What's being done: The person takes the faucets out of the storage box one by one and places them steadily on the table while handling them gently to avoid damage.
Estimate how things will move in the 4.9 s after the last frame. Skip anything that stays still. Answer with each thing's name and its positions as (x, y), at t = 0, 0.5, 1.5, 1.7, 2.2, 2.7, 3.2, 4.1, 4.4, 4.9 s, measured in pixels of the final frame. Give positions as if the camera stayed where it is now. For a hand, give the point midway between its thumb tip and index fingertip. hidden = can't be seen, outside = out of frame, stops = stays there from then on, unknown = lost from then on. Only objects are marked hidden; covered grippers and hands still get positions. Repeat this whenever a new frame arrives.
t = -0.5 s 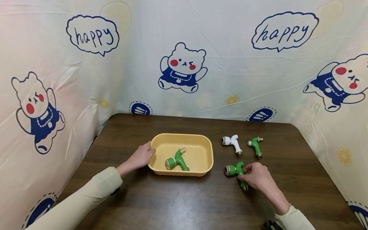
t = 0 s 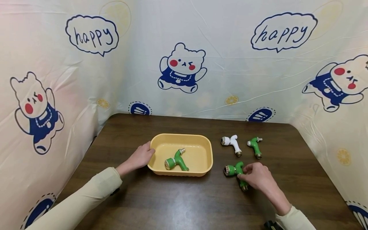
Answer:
right hand: (236, 175) (239, 172) (242, 165) (241, 163) (234, 159) (230, 158) (224, 155) (211, 149) (206, 148) (198, 148)

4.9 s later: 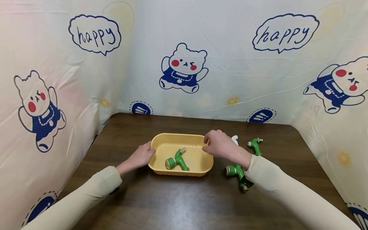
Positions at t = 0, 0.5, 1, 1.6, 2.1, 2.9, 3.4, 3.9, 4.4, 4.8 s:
right hand: (199, 148) (191, 148) (186, 152) (182, 156) (180, 158) (177, 163) (176, 163) (176, 162) (175, 159) (176, 155)

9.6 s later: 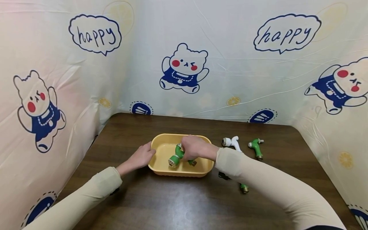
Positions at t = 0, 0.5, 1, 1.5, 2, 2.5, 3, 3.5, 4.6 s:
green faucet: (180, 155) (181, 154) (183, 155) (184, 154) (186, 154) (188, 154) (189, 155) (192, 156) (194, 157)
right hand: (181, 157) (182, 157) (185, 157) (186, 158) (187, 159) (190, 158) (191, 159) (194, 160) (197, 160)

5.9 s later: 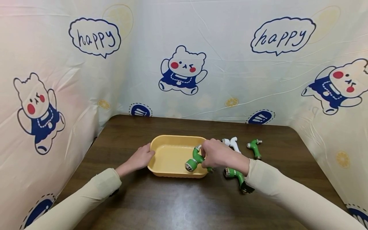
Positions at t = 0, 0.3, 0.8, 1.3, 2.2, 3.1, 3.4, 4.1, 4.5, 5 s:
green faucet: (198, 159) (199, 159) (201, 160) (203, 161) (207, 162) (213, 164) (216, 165) (219, 165) (222, 166) (225, 167)
right hand: (201, 164) (203, 164) (203, 165) (206, 166) (209, 168) (215, 170) (219, 171) (222, 172) (224, 173) (226, 175)

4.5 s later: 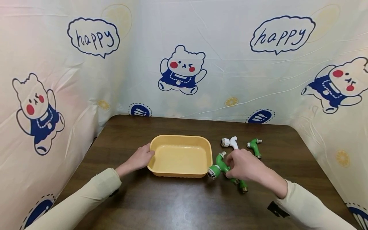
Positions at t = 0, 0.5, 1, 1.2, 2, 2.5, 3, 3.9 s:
green faucet: (222, 166) (225, 167) (227, 168) (228, 169) (232, 171) (235, 172) (237, 172) (241, 173)
right hand: (223, 173) (226, 175) (228, 176) (229, 177) (233, 179) (234, 180) (237, 181) (242, 181)

